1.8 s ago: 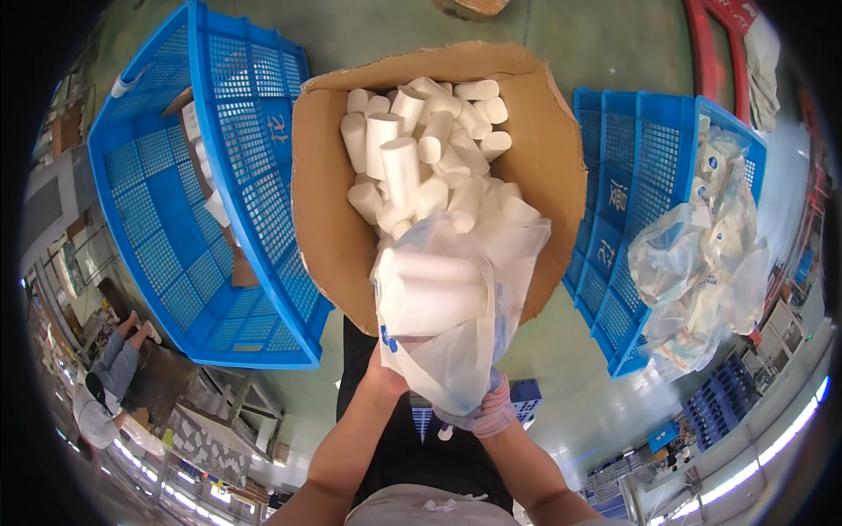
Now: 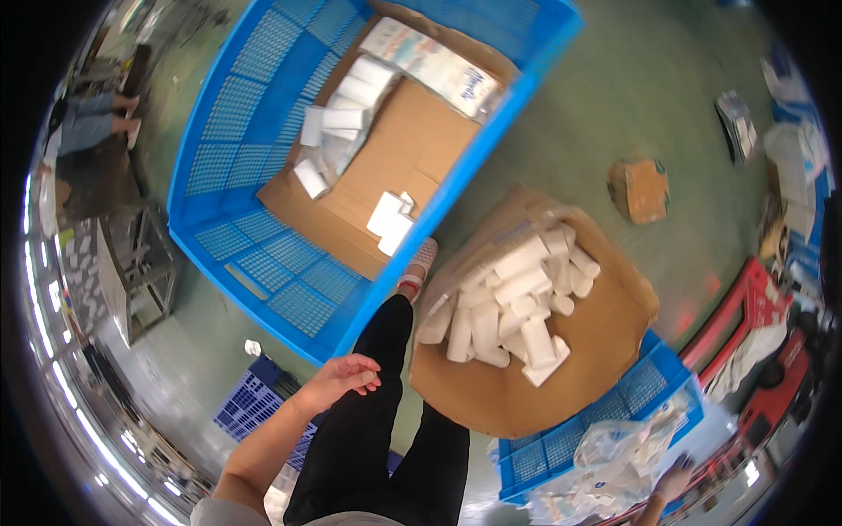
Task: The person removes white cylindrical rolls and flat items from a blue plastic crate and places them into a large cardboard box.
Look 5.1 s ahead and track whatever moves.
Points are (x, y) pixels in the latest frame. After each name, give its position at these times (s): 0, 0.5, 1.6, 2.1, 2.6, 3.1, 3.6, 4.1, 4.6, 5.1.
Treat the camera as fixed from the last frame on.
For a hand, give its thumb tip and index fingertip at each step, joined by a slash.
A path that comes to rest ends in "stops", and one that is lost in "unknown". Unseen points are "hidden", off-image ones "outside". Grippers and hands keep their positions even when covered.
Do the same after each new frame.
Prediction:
white paper roll: (396, 235) (396, 235) (320, 192) hidden hidden hidden hidden hidden hidden hidden
white paper roll: (311, 179) (311, 179) (311, 179) (311, 179) (317, 178) (329, 168) (449, 250) hidden hidden hidden
white paper roll: (343, 118) (343, 118) (343, 118) (343, 118) (343, 118) (343, 118) (343, 118) (343, 118) (374, 125) (348, 145)
thin white paper roll: (312, 126) (312, 126) (312, 126) (312, 126) (312, 126) (312, 126) (312, 126) (330, 137) (321, 146) (321, 146)
left hand: (371, 375)/(377, 370) (364, 243)/(356, 236) (326, 207)/(343, 188) (388, 241)/(401, 228) (334, 179)/(314, 185) (312, 189)/(342, 169) (425, 285)/(463, 263) (336, 146)/(320, 142) (379, 151)/(370, 134) (334, 159)/(378, 152)
right hand: (685, 455)/(689, 458) (519, 95)/(520, 78) (533, 93)/(534, 86) (535, 94)/(539, 88) (608, 123)/(600, 91) (541, 96)/(535, 90) (535, 95)/(539, 96) (590, 122)/(592, 112) (545, 100)/(550, 103) (531, 93)/(532, 93)

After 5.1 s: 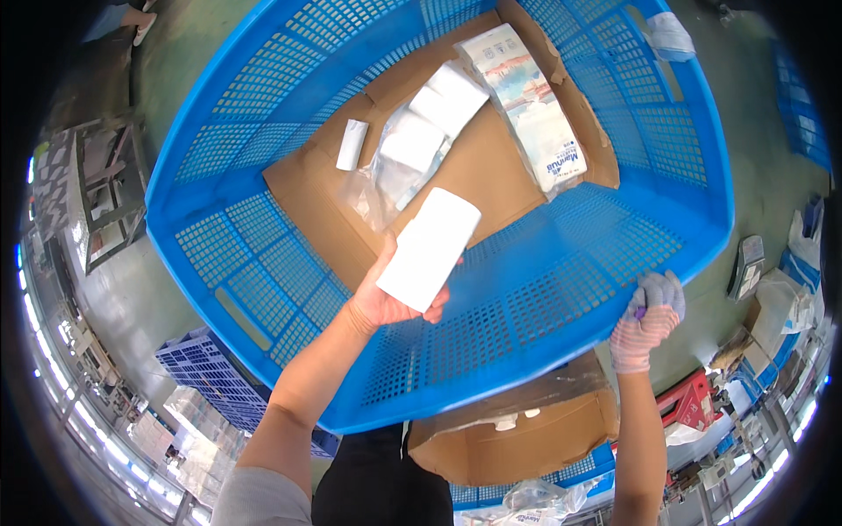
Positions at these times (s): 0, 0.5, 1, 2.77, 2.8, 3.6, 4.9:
white paper roll: (429, 249) (508, 421) hidden hidden hidden hidden hidden
partly filled Manhua roll bag: (417, 138) (417, 138) (411, 141) (475, 461) (472, 460) (465, 444) (472, 449)
purple utility knife: (639, 313) (642, 312) hidden hidden hidden (510, 435) (473, 450)
left hand: (389, 230)/(455, 256) (481, 384)/(494, 357) (363, 188)/(367, 191) (419, 514)/(420, 498) (423, 514)/(430, 496) (386, 460)/(388, 448) (472, 474)/(474, 463)
right hand: (644, 287)/(643, 282) (645, 285)/(643, 279) (649, 294)/(649, 285) (422, 453)/(413, 439) (416, 453)/(410, 438) (510, 434)/(501, 439) (465, 449)/(464, 443)

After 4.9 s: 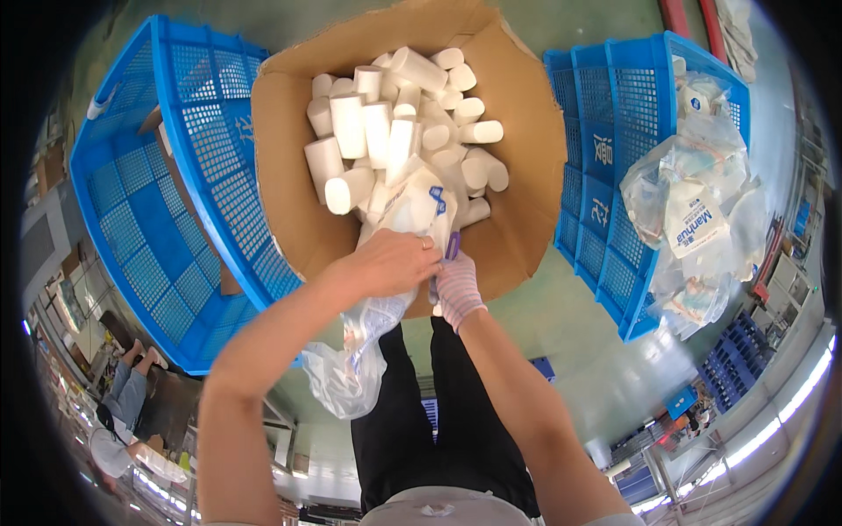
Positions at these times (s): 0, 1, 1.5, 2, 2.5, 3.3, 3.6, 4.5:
partly filled Manhua roll bag: (399, 250) (387, 265) (381, 261) (396, 269) (405, 271) (406, 299) (409, 285) (407, 295)
purple utility knife: (453, 246) (451, 252) (449, 204) (468, 187) (476, 211) (493, 255) (478, 260) hidden
left hand: (432, 273)/(425, 259) (396, 315)/(382, 279) (351, 350)/(348, 348) (356, 341)/(330, 312) (357, 325)/(338, 306) (314, 334)/(320, 351) (324, 279)/(341, 293) (326, 284)/(344, 292)
right hand: (430, 255)/(429, 252) (437, 266)/(437, 264) (448, 214)/(453, 204) (466, 213)/(457, 203) (469, 218)/(458, 227) (481, 271)/(473, 277) (468, 274)/(447, 274) (469, 273)/(447, 258)

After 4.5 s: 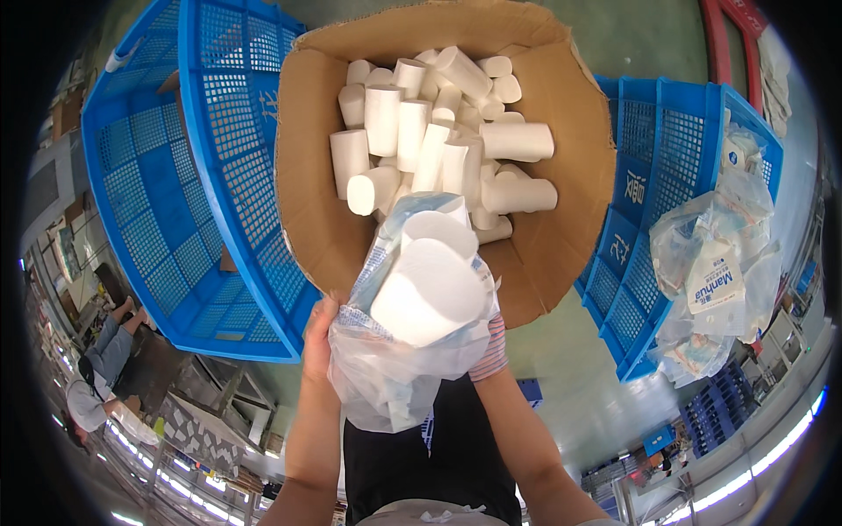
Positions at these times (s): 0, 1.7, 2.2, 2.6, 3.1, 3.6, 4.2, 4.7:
partly filled Manhua roll bag: (414, 309) (684, 255) (694, 276) stops
full Manhua roll pack: hidden hidden (203, 84) (203, 84) (203, 84) (200, 84) (161, 140) (191, 251)
purple utility knife: hidden hidden (712, 124) outside outside outside (184, 5) (360, 55)
left hand: (332, 292)/(351, 303) (387, 389)/(388, 383) (366, 360)/(369, 352) (200, 249)/(209, 245) (246, 95)/(264, 97) (242, 69)/(260, 70) (195, 159)/(209, 148) (229, 401)/(216, 361)
right hand: (484, 296)/(463, 277) (679, 274)/(678, 266) (694, 109)/(688, 111) outside (179, 3)/outside outside (184, 3)/(184, 6) (328, 81)/(357, 61)

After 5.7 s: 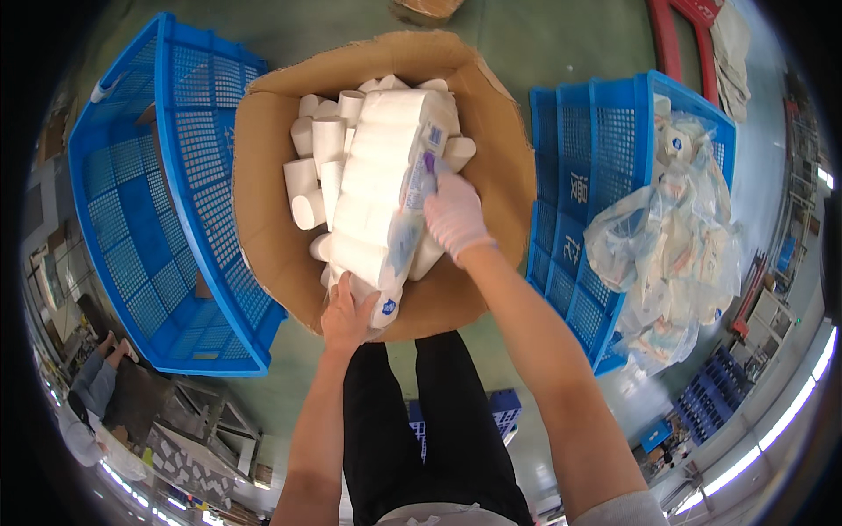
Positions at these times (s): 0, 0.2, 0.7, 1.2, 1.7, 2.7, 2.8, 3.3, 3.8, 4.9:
full Manhua roll pack: (385, 195) (390, 199) (399, 206) (395, 203) (386, 206) (380, 213) (381, 211) (362, 216) (374, 219) (353, 222)
purple utility knife: (430, 166) (416, 267) (383, 358) (427, 254) (419, 252) (416, 229) (423, 234) (416, 290) (389, 336) (414, 289)
left hand: (377, 298)/(345, 275) (365, 287)/(338, 265) (382, 284)/(400, 271) (378, 296)/(381, 294) (355, 316)/(368, 304) (336, 314)/(340, 311) (330, 311)/(332, 308) (301, 305)/(293, 302) (334, 304)/(323, 293) (356, 324)/(371, 304)
right hand: (430, 189)/(434, 189) (415, 291)/(421, 266) (387, 367)/(390, 360) (410, 265)/(418, 255) (403, 257)/(408, 254) (405, 240)/(415, 236) (409, 241)/(418, 235) (409, 243)/(410, 238) (371, 306)/(372, 299) (395, 302)/(397, 288)

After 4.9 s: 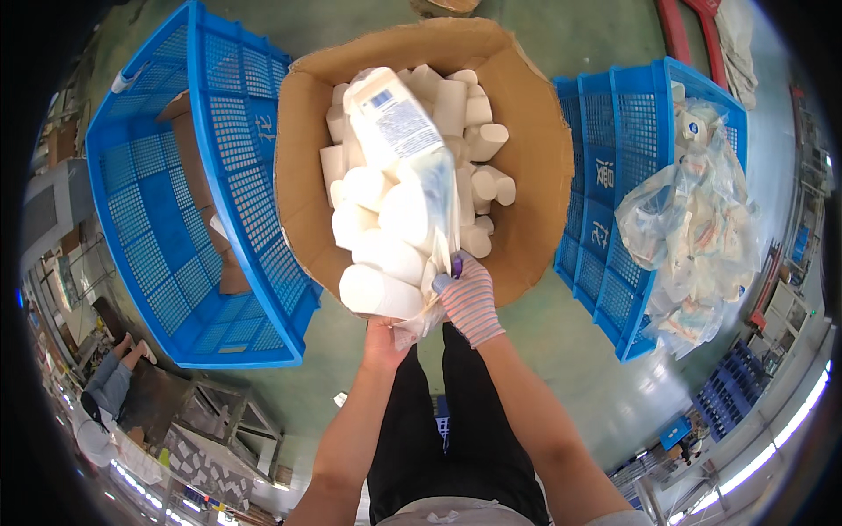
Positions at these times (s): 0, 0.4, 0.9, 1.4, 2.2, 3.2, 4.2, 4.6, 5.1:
full Manhua roll pack: (399, 197) (420, 193) (432, 255) (440, 243) (456, 254) (499, 95) (479, 139) (451, 61) (280, 88)
purple utility knife: (457, 267) (504, 187) (512, 317) (508, 272) (529, 261) (587, 37) hidden hidden hidden
white paper roll: hidden hidden (261, 143) (261, 143) (261, 143) (261, 143) (287, 88) hidden hidden
left hand: (396, 306)/(409, 288) (374, 288)/(380, 254) (297, 285)/(333, 265) (346, 256)/(364, 245) (383, 265)/(401, 254) (288, 160)/(300, 171) (317, 89)/(311, 98) (301, 166)/(266, 102) (249, 241)/(239, 248)
right hand: (438, 281)/(439, 267) (485, 191)/(488, 176) (520, 265)/(508, 244) (498, 237)/(498, 237) (526, 237)/(516, 235) (546, 39)/(548, 16) (480, 91)/(470, 87) outside (253, 43)/(253, 43)

